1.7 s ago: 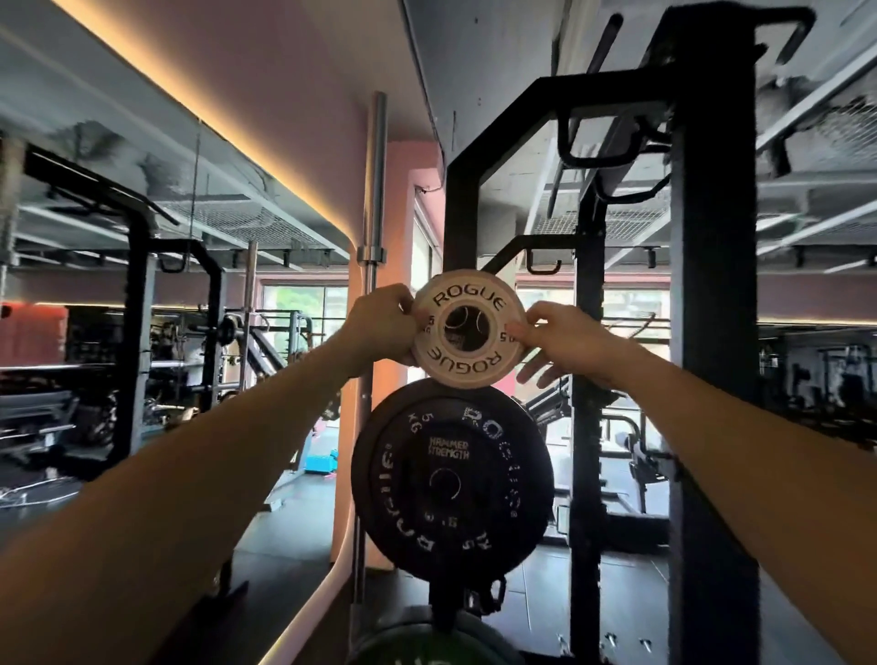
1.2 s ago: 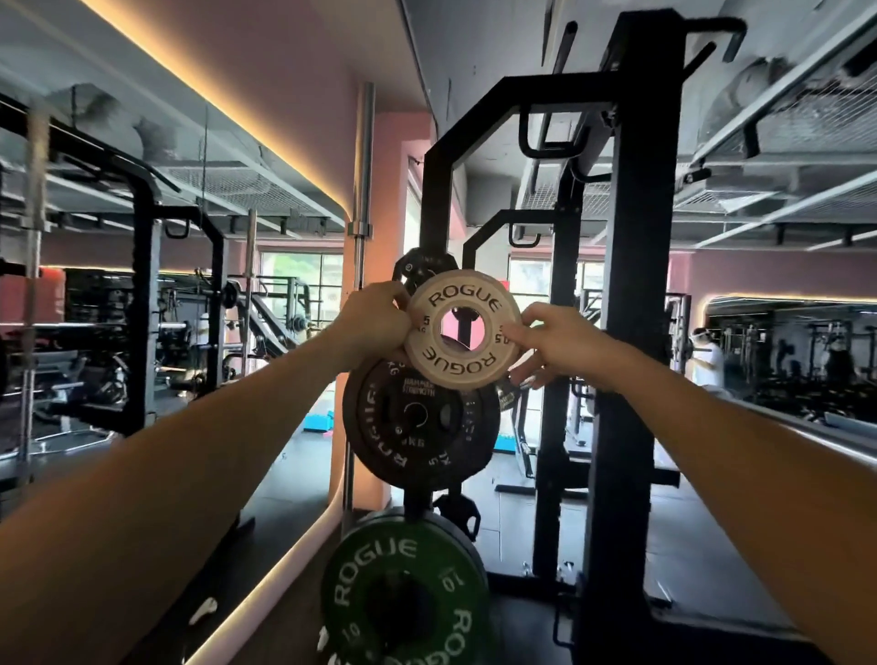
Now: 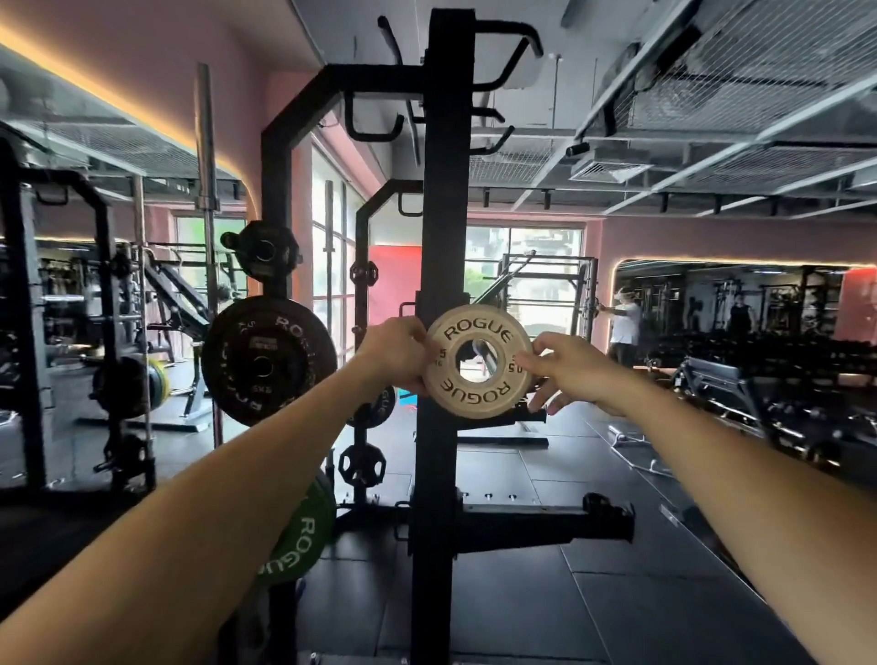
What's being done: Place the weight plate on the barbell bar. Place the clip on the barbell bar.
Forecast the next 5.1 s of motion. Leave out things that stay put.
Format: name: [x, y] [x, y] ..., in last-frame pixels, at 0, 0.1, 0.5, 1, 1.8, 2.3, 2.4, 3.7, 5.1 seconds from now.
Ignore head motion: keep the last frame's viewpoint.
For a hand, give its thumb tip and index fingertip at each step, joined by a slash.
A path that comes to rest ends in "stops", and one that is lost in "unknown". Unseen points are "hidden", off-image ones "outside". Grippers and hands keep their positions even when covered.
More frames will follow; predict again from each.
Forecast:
small cream Rogue weight plate: [477, 361] [492, 368] [515, 377] [503, 374] [497, 362] [489, 348] [488, 348] [483, 343] [483, 343]
left hand: [441, 349]/[434, 347] [455, 354]/[448, 352] [479, 370]/[479, 366] [473, 368]/[472, 367] [465, 360]/[472, 356] [462, 347]/[467, 346] [461, 346]/[466, 345] [516, 402]/[505, 399] [593, 506]/[601, 501]
right hand: [518, 358]/[531, 367] [531, 364]/[544, 373] [549, 374]/[558, 382] [532, 374]/[543, 376] [519, 361]/[527, 361] [507, 349]/[514, 348] [506, 348]/[512, 346] [562, 387]/[573, 386] [619, 507]/[617, 504]

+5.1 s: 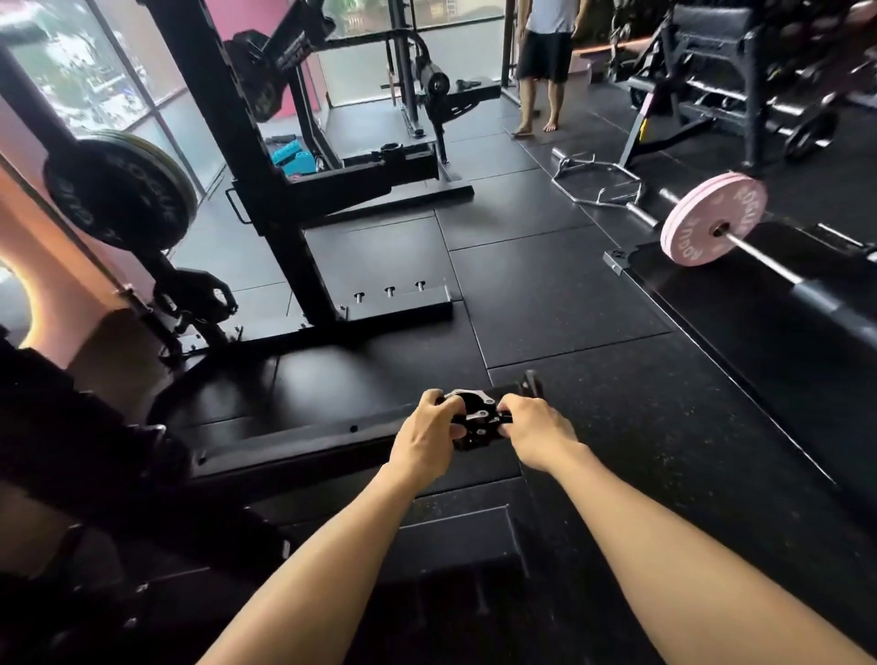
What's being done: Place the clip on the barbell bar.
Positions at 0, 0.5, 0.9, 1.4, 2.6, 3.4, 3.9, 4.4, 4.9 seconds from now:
black barbell collar clip: [476, 418] [345, 553] hidden hidden hidden hidden hidden hidden hidden
left hand: [444, 433]/[464, 412] [267, 587]/[297, 550] unknown
right hand: [503, 423]/[501, 408] [375, 583]/[376, 536] unknown

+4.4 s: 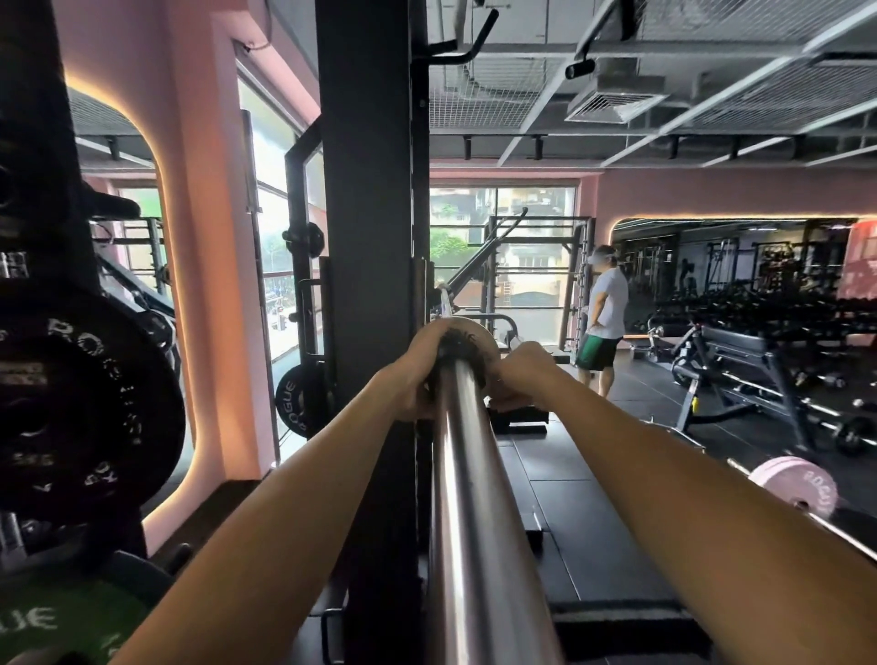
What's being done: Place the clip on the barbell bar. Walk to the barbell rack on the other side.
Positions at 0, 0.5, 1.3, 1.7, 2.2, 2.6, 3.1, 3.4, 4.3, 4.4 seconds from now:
left hand: [464, 322]/[474, 364] [459, 324]/[464, 346] [430, 510]/[424, 502] outside unknown
right hand: [490, 380]/[495, 381] [481, 376]/[490, 369] [523, 516]/[512, 501] outside unknown

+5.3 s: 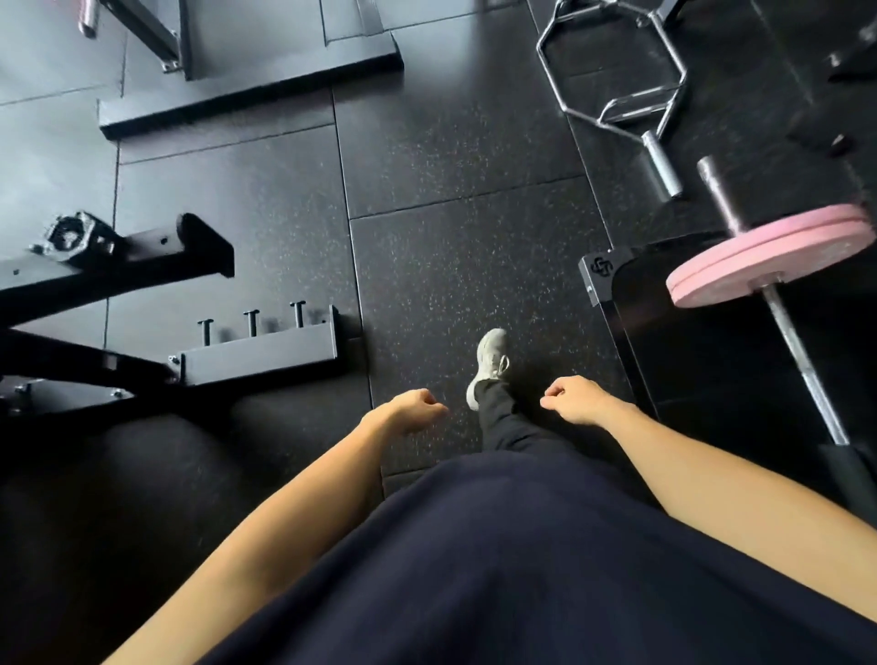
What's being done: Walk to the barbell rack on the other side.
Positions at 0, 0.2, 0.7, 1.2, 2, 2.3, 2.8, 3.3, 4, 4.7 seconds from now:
left hand: [445, 402]/[436, 408] [434, 308]/[425, 318] [382, 155]/[378, 172] [303, 19]/[302, 38] outside/[208, 17] [89, 6]/[99, 23] outside outside outside outside
right hand: [540, 393]/[543, 394] [533, 288]/[537, 293] [466, 110]/[470, 115] outside outside outside outside outside outside outside

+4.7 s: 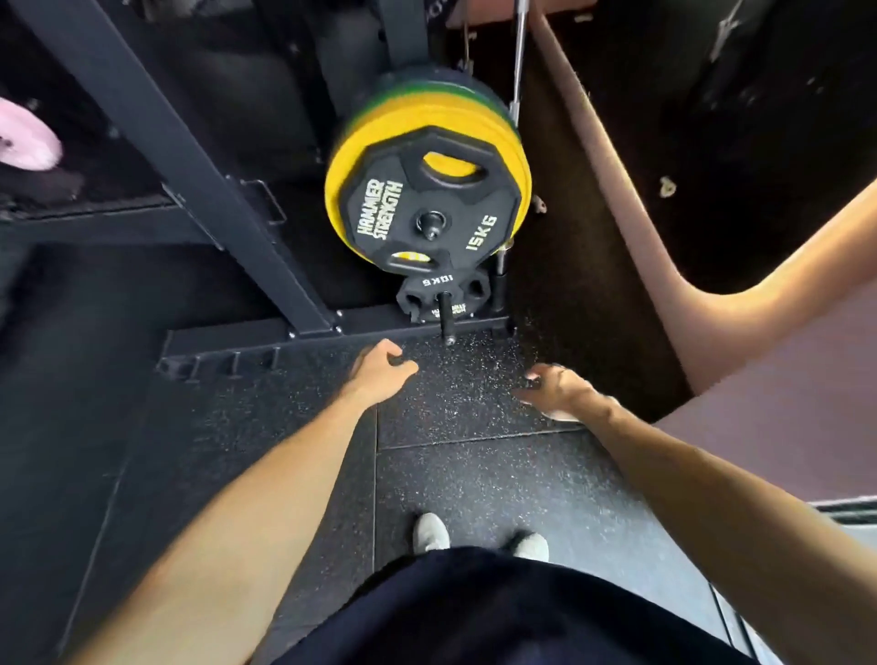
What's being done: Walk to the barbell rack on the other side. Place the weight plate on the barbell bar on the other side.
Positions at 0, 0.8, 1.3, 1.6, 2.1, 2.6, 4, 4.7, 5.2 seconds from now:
left hand: [415, 361]/[400, 352] outside unknown
right hand: [512, 392]/[527, 378] outside unknown

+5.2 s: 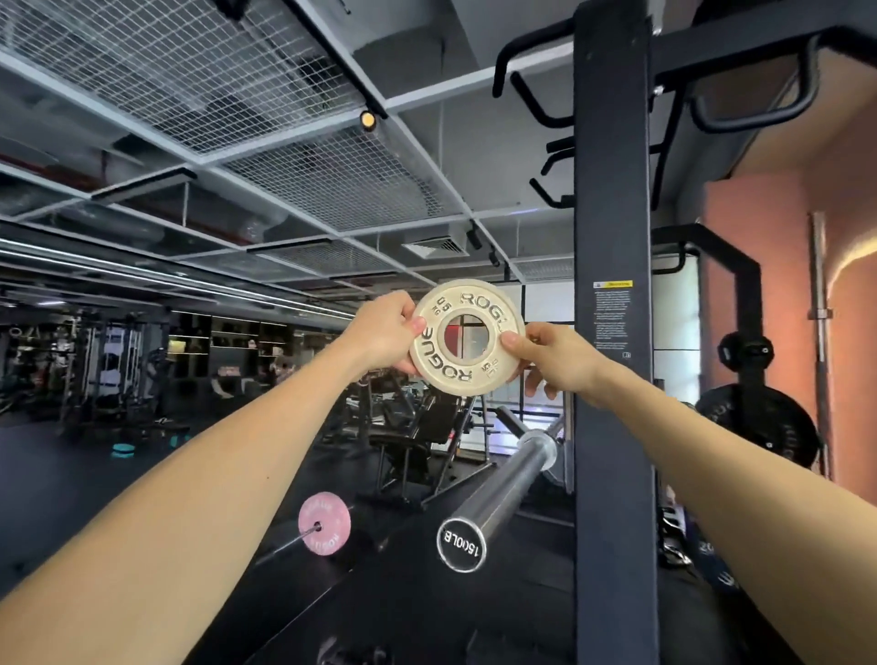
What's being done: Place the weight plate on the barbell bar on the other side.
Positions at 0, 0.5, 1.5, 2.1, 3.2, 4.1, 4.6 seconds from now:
small cream Rogue weight plate: [466, 336] [431, 377] [448, 542] [497, 490] [535, 448] stops
left hand: [422, 319]/[418, 327] [408, 358]/[402, 366] [421, 502]/[420, 505] [465, 475]/[465, 476] [506, 441]/[508, 442] unknown
right hand: [504, 334]/[506, 355] [493, 378]/[507, 405] [500, 546]/[516, 578] [534, 491]/[550, 513] [560, 449]/[568, 464] [596, 485]/[622, 484] [690, 555]/[722, 562]

